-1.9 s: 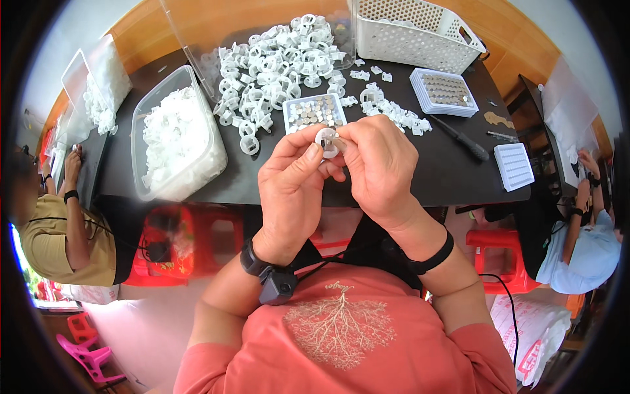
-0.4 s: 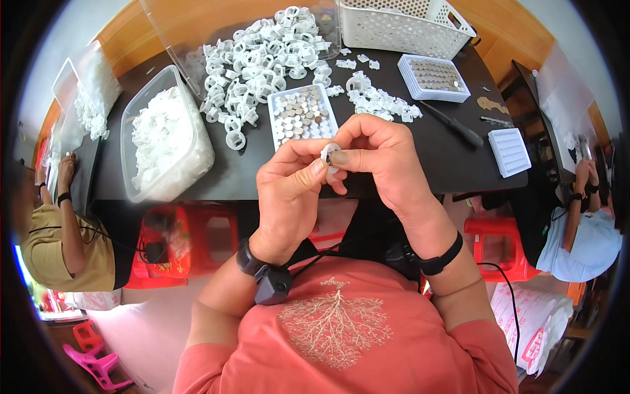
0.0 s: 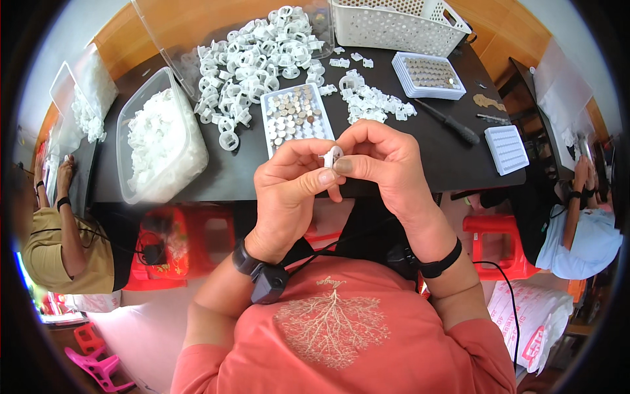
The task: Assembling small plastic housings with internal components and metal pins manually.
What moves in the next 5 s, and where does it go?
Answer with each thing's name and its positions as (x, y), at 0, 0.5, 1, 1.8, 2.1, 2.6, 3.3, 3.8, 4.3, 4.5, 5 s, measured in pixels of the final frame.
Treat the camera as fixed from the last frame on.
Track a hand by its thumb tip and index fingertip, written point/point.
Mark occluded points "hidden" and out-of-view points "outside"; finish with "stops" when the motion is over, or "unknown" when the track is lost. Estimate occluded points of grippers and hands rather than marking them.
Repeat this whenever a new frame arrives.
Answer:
translucent white plastic ring housing: (333, 158) (339, 165) (330, 156) (344, 169) (344, 170) (345, 168) (342, 155) (334, 150) (334, 153) stops
small white plastic cover: hidden hidden hidden (399, 116) (402, 122) (404, 144) (386, 171) (337, 149) (336, 153) stops
left hand: (331, 173)/(331, 143) (352, 179)/(349, 147) (327, 163)/(332, 140) (336, 173)/(344, 151) (334, 171)/(344, 152) (336, 171)/(345, 149) (325, 158)/(343, 137) (322, 156)/(335, 131) (323, 158)/(338, 136) stops
right hand: (340, 159)/(341, 155) (350, 162)/(353, 157) (347, 173)/(348, 156) (407, 112)/(404, 110) (407, 117)/(403, 116) (410, 152)/(408, 141) (391, 178)/(393, 168) (341, 144)/(337, 146) (342, 149)/(344, 152) (344, 149)/(347, 153) (344, 155)/(349, 156)

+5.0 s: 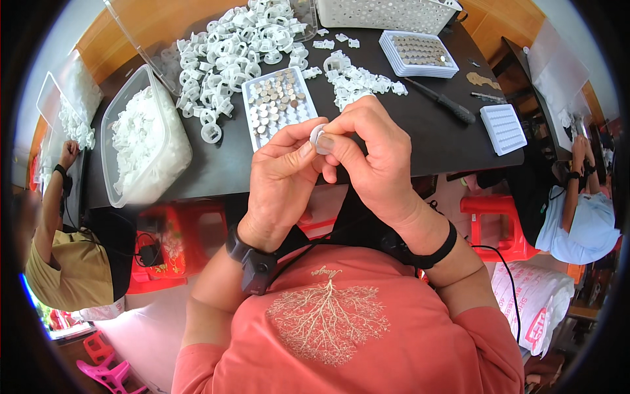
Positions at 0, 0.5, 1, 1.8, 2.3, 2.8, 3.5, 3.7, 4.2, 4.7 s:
translucent white plastic ring housing: (321, 139) (327, 141) outside hidden hidden hidden hidden hidden hidden hidden
translucent white plastic ring housing: (337, 63) (337, 63) (337, 63) (339, 61) (329, 66) (292, 144) (241, 145) (252, 140) (258, 136) (269, 136)
small white plastic cover: (323, 140) (328, 140) outside hidden hidden hidden hidden hidden hidden hidden
left hand: (308, 143)/(323, 122) (316, 146)/(326, 124) (308, 160)/(333, 134) (286, 154)/(304, 137) (282, 149)/(296, 127) (269, 146)/(287, 134) (222, 150)/(240, 128) (233, 143)/(254, 126) (238, 141)/(258, 122) (252, 141)/(269, 122)
right hand: (331, 139)/(336, 139) (324, 137)/(340, 142) outside (345, 55)/(344, 52) (337, 60)/(338, 56) (295, 131)/(295, 132) (328, 131)/(323, 131) (321, 118)/(321, 119) (309, 117)/(304, 115) (299, 129)/(289, 122)

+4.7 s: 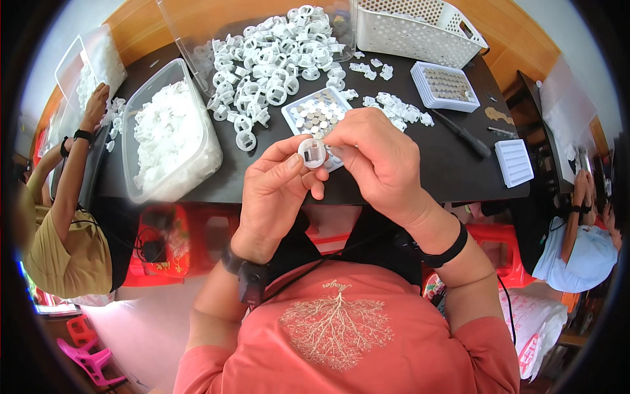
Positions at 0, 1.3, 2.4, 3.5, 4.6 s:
translucent white plastic ring housing: (312, 153) (318, 159) (326, 157) (375, 120) (342, 145)
silver button cell battery: (326, 147) (318, 160) (324, 158) (360, 125) (337, 147)
left hand: (294, 155)/(310, 139) (303, 156)/(315, 146) (309, 154)/(318, 140) (351, 120)/(353, 103) (326, 148)/(331, 130)
right hand: (342, 150)/(337, 143) (334, 162)/(329, 159) (339, 161)/(341, 157) (363, 137)/(366, 126) (344, 152)/(349, 150)

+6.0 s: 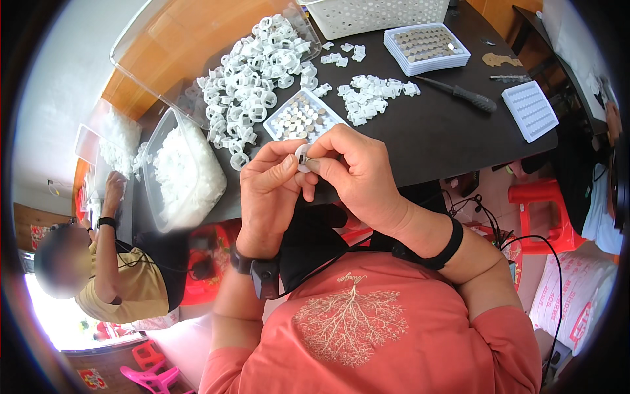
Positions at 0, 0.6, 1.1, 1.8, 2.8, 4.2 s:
left hand: (290, 156)/(301, 144) (286, 155)/(305, 144) (289, 160)/(302, 148) (298, 159)/(309, 150) (296, 160)/(305, 153) (292, 172)/(297, 152)
right hand: (318, 162)/(319, 161) (310, 156)/(321, 153) (322, 161)/(322, 156) (330, 162)/(333, 161) (321, 170)/(323, 165) (319, 178)/(320, 170)

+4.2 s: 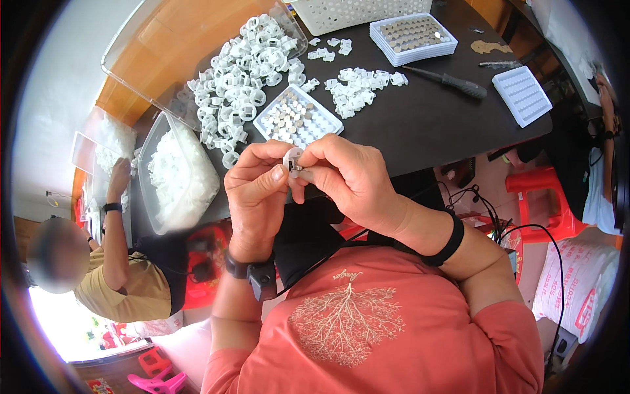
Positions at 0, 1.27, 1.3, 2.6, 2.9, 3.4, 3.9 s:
translucent white plastic ring housing: (293, 163) (307, 161) (308, 162) (297, 171) (300, 171) (304, 173) (297, 175)
left hand: (281, 167)/(286, 148) (293, 161)/(300, 149) (293, 161)/(301, 150) (284, 175)/(290, 159) (288, 178)/(294, 161) (289, 178)/(298, 165) (278, 180)/(290, 165)
right hand: (309, 172)/(309, 164) (321, 170)/(319, 156) (321, 170)/(320, 156) (309, 176)/(307, 172) (320, 173)/(312, 171) (315, 169)/(318, 163) (301, 170)/(301, 163)

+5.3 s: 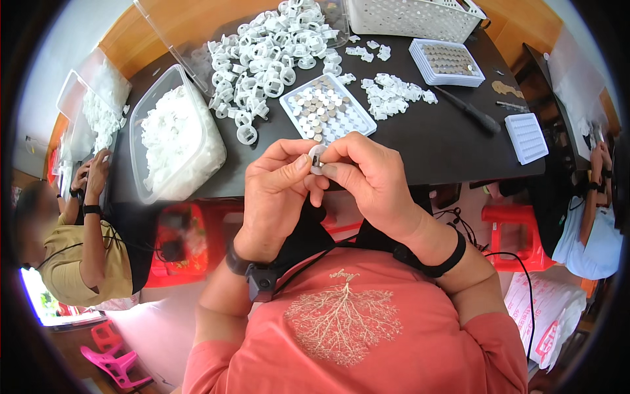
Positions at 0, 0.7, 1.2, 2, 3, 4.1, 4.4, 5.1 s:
translucent white plastic ring housing: (318, 160) (323, 160) (325, 165) (298, 152) (319, 150) (347, 156) (356, 151) (359, 159)
silver button cell battery: hidden hidden hidden (319, 139) (322, 149) (347, 156) hidden hidden
left hand: (303, 155)/(314, 148) (307, 154)/(318, 148) (310, 163)/(319, 153) (279, 154)/(295, 142) (307, 149)/(312, 140) (337, 159)/(340, 146) (354, 165)/(353, 140) (375, 172)/(369, 143)
right hand: (327, 171)/(333, 161) (339, 166)/(338, 158) (328, 160)/(340, 161) (337, 140)/(333, 138) (333, 157)/(339, 152) (349, 152)/(353, 142) (365, 158)/(363, 145) (373, 159)/(374, 150)

